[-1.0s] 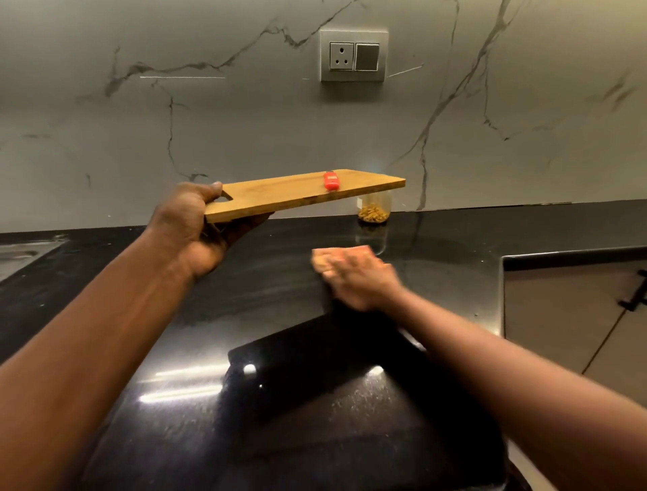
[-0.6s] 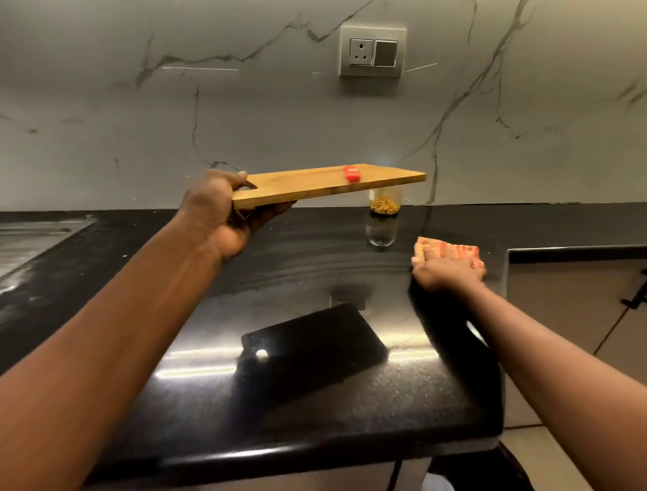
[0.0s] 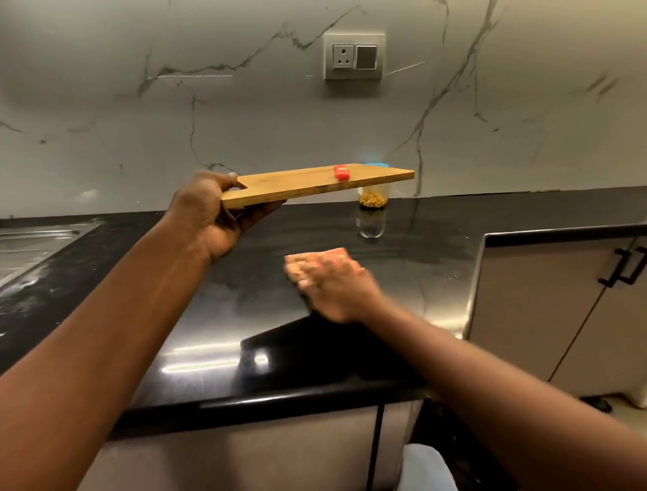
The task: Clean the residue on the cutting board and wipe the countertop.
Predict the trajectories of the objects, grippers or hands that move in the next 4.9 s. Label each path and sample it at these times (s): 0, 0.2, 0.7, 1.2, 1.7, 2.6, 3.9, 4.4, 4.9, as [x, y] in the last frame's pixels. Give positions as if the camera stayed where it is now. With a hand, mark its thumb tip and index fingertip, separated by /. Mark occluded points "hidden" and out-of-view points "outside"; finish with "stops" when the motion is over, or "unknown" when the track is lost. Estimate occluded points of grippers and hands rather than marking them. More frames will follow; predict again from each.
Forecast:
wooden cutting board: [314, 182] [313, 184] [307, 191] [300, 204] [311, 205] [320, 264] [326, 277] stops
red-handled knife: [342, 172] [343, 173] [334, 179] [330, 192] [340, 194] [350, 264] [353, 272] stops
orange patterned cloth: [315, 264] [439, 254] [259, 260] [357, 307] [296, 286] [449, 228] [356, 214] [328, 204] [325, 200]
left hand: [242, 177]/[252, 180] [237, 180]/[247, 182] [224, 190]/[236, 191] [221, 201]/[229, 203] [231, 200]/[239, 203] [262, 247]/[269, 259] [268, 228]/[259, 234] [268, 219]/[253, 236] [271, 217]/[253, 240]
right hand: [302, 279]/[295, 269] [413, 258]/[417, 242] [226, 275]/[247, 254] [370, 335]/[348, 299] [283, 308]/[275, 284] [430, 232]/[436, 223] [345, 228]/[345, 214] [315, 212]/[322, 201] [307, 209]/[316, 199]

